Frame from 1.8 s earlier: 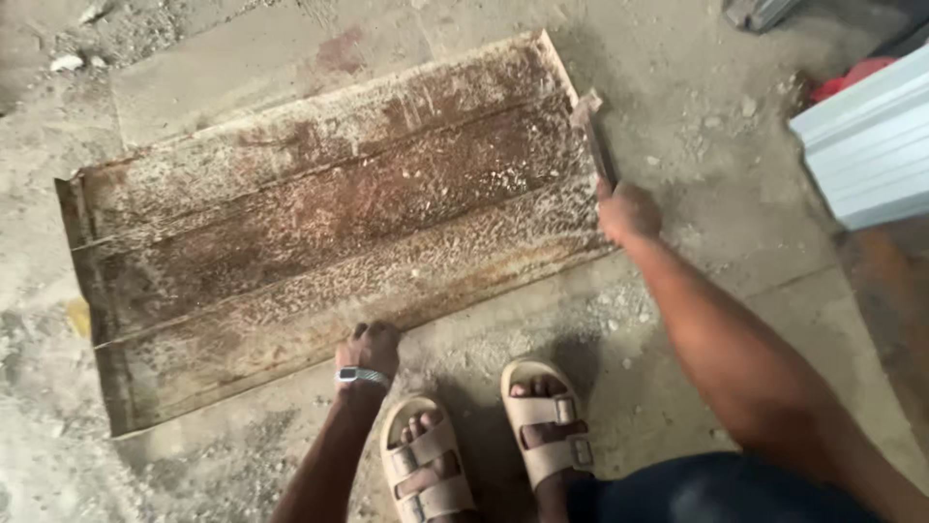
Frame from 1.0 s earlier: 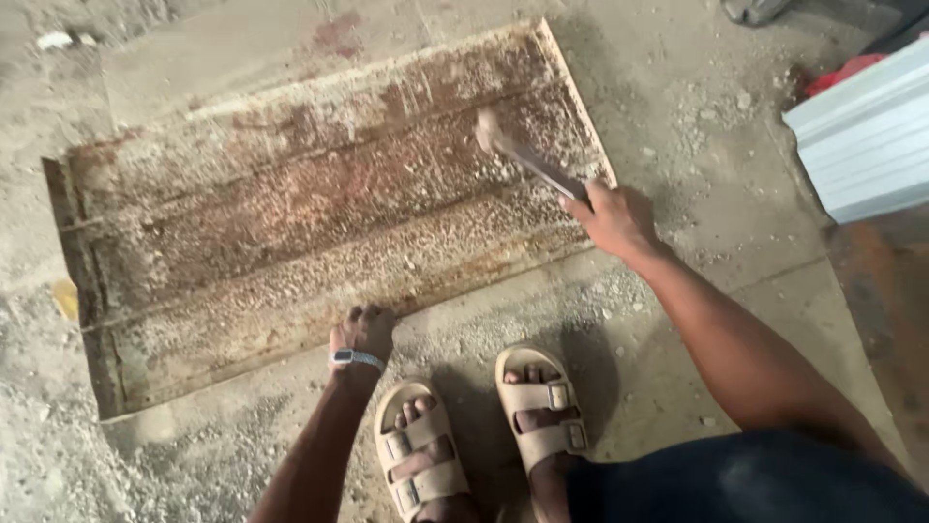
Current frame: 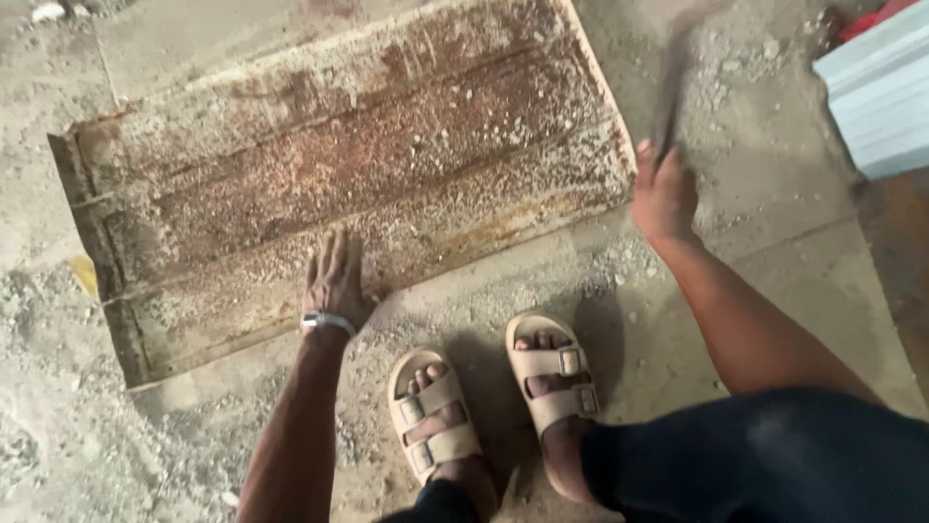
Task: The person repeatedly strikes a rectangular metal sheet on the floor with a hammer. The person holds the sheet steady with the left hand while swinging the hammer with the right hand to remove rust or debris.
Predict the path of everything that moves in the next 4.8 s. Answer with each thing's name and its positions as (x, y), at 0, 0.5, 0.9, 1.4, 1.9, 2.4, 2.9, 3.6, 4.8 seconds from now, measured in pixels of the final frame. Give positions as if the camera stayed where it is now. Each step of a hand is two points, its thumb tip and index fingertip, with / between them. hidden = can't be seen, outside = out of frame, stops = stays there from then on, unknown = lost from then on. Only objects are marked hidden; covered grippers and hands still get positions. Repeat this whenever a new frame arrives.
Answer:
hammer with dark metal handle: (674, 84) (708, 43) (609, 149) (720, 52) (681, 34) (547, 164) (531, 174) (487, 167) (451, 55)
rusty rectangular metal sheet: (345, 182) (350, 179) (350, 185) (341, 177) (344, 176) (327, 178) (345, 181) (355, 170) (384, 173)
left hand: (391, 286)/(354, 231) (391, 282)/(353, 230) (384, 287)/(359, 240) (377, 280)/(361, 236) (388, 287)/(361, 239) (383, 280)/(351, 232) (406, 292)/(361, 240) (404, 286)/(359, 243) (401, 295)/(361, 257)
right hand: (639, 145)/(648, 157) (687, 75)/(677, 104) (601, 202)/(607, 222) (663, 109)/(643, 130) (647, 98)/(646, 103) (573, 217)/(591, 235) (543, 224)/(556, 240) (499, 225)/(516, 235) (453, 170)/(466, 197)

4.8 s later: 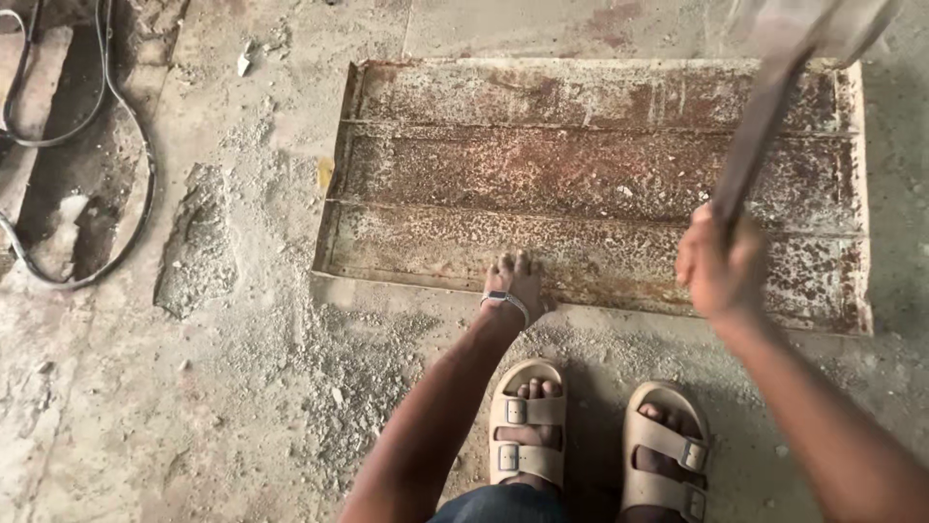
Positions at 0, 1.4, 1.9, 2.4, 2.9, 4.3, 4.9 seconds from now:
hammer with dark metal handle: (765, 109) (747, 162) outside (915, 214) (869, 260) (844, 192) (877, 203)
rusty rectangular metal sheet: (598, 189) (550, 182) (537, 184) (547, 182) (538, 180) (554, 182) (555, 186)
left hand: (557, 302)/(536, 252) (577, 310)/(561, 265) (582, 306)/(561, 266) (584, 303)/(566, 280) (586, 303)/(565, 264) (577, 312)/(575, 274) (573, 322)/(572, 273)
right hand: (703, 213)/(693, 243) (701, 221)/(702, 232) (920, 236)/(891, 270) (903, 274)/(890, 299) (859, 306)/(878, 330) (841, 243)/(844, 275) (863, 235)/(886, 254)

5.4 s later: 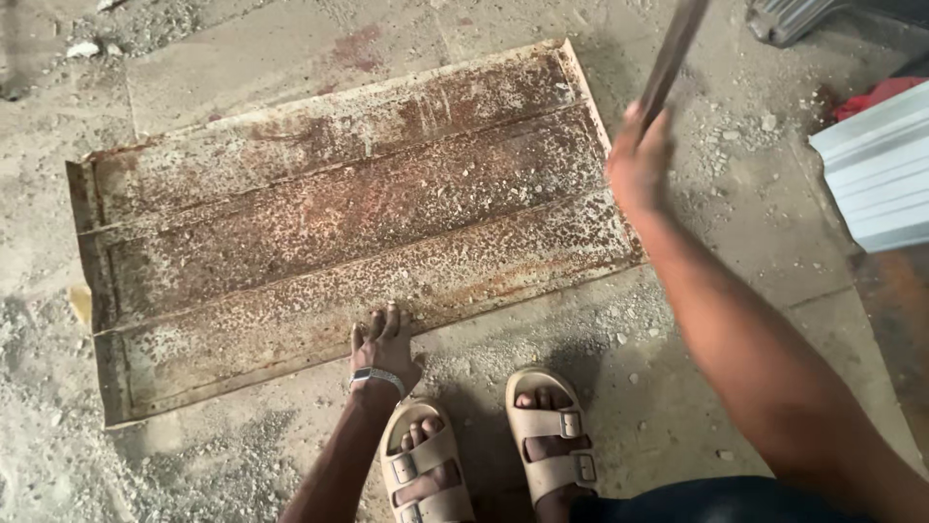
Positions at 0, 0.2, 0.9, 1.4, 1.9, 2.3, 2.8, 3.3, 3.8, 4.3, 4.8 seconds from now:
hammer with dark metal handle: (671, 58) (596, 142) (565, 134) (610, 75) (587, 64) (504, 163) (524, 93) (490, 89) (420, 175) (410, 195) (413, 68)
rusty rectangular metal sheet: (353, 230) (353, 227) (367, 229) (365, 224) (365, 224) (370, 226) (376, 225) (377, 218) (368, 219) (373, 216) (374, 210)
right hand: (635, 113)/(642, 102) (595, 186)/(614, 221) (564, 182)/(575, 196) (566, 125)/(580, 112) (573, 100)/(566, 104) (514, 211)/(529, 225) (488, 147)/(500, 136) (481, 136)/(482, 141) (447, 218)/(465, 233) (431, 231)/(453, 229) (407, 132)/(413, 137)

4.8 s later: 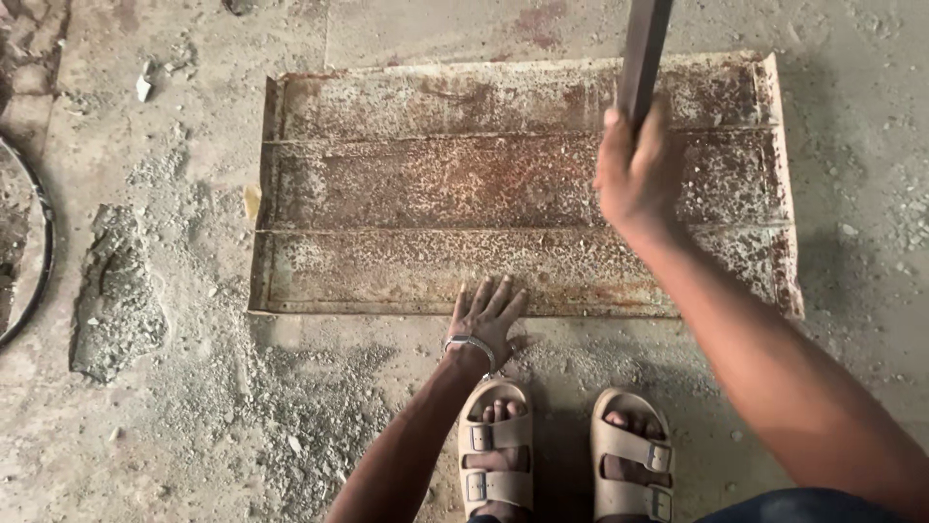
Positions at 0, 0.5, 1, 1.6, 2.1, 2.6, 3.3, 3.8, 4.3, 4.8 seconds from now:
hammer with dark metal handle: (643, 55) (552, 147) (561, 187) (660, 88) (617, 190) (649, 244) (657, 254) (661, 140) (601, 195) (614, 124)
rusty rectangular metal sheet: (523, 186) (524, 189) (518, 193) (517, 186) (513, 180) (534, 190) (530, 231) (515, 229) (512, 233) (531, 220)
left hand: (532, 338)/(522, 287) (531, 342)/(526, 287) (530, 344)/(525, 289) (530, 340)/(525, 285) (512, 322)/(510, 277) (482, 320)/(486, 310) (539, 370)/(537, 331) (489, 314)/(455, 258) (441, 298)/(413, 256) (441, 300)/(418, 263)
right hand: (613, 120)/(610, 126) (574, 201)/(596, 219) (581, 217)/(604, 219) (624, 156)/(635, 163) (628, 243)/(647, 256) (669, 293)/(693, 306) (668, 310)/(687, 321) (663, 209)/(663, 229) (620, 241)/(632, 255) (594, 179)/(595, 179)

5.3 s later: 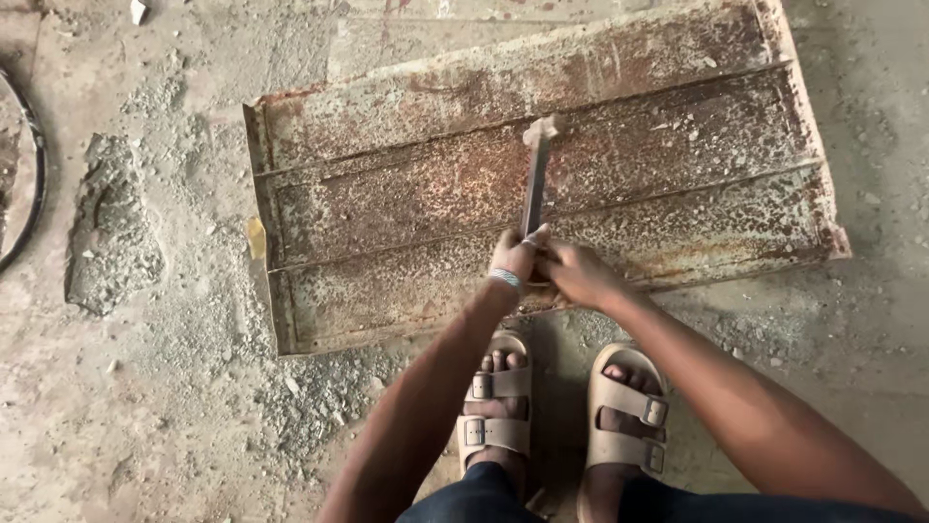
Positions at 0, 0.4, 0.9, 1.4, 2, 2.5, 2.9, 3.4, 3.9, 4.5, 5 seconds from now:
hammer with dark metal handle: (536, 182) (530, 187) (488, 146) (433, 173) (399, 190) (274, 113) (343, 183) (359, 188) (336, 162) (341, 134) (424, 81)
left hand: (542, 228)/(539, 236) (522, 228)/(521, 240) (498, 196)/(493, 213) (444, 216)/(430, 223) (411, 211)/(395, 236) (308, 165)/(333, 184) (355, 219)/(357, 252) (370, 213)/(361, 240) (352, 198)/(357, 229) (365, 175)/(370, 202) (426, 144)/(429, 169)
right hand: (534, 259)/(533, 255) (553, 328)/(555, 312) (588, 309)/(603, 273) (584, 306)/(599, 264) (551, 277)/(566, 209) (581, 230)/(583, 196) (585, 225)/(588, 188) (602, 191)/(609, 171) (624, 173)/(638, 166) (587, 175)/(596, 159) (586, 184)/(601, 179)

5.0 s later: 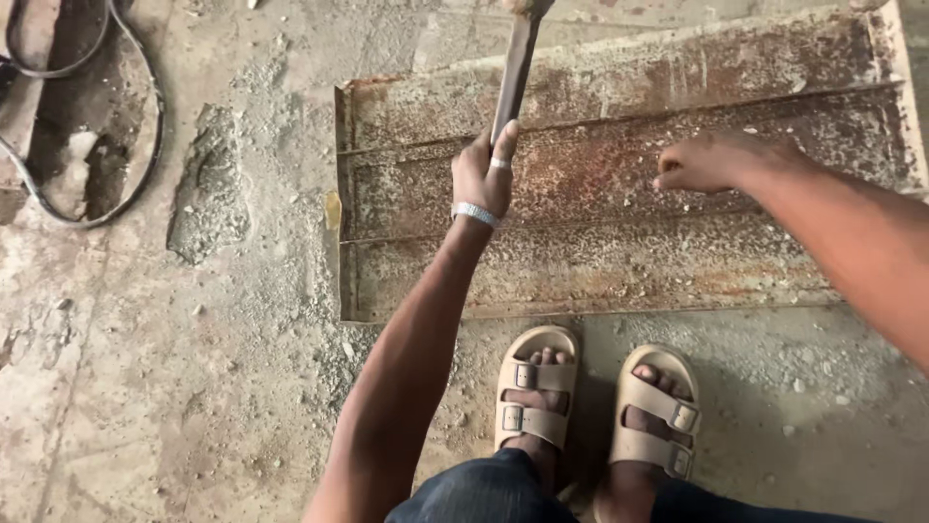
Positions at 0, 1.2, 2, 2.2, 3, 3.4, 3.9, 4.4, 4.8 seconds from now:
hammer with dark metal handle: (515, 70) (547, 133) (544, 84) (544, 129) (568, 130) (587, 44) (599, 54) (578, 132) (650, 101)
left hand: (510, 130)/(506, 155) (544, 167)/(529, 205) (546, 140)/(541, 174) (544, 171)/(538, 208) (571, 167)/(553, 196) (588, 118)/(594, 145) (593, 128)/(597, 157) (576, 175)/(576, 201) (670, 198)/(645, 180)
right hand: (659, 186)/(675, 183) (699, 186)/(706, 175) (694, 186)/(704, 187) (689, 191)/(696, 188) (691, 196)/(697, 190) (696, 190)/(702, 190) (708, 185)/(719, 187) (707, 194)/(720, 196) (628, 154)/(627, 169)

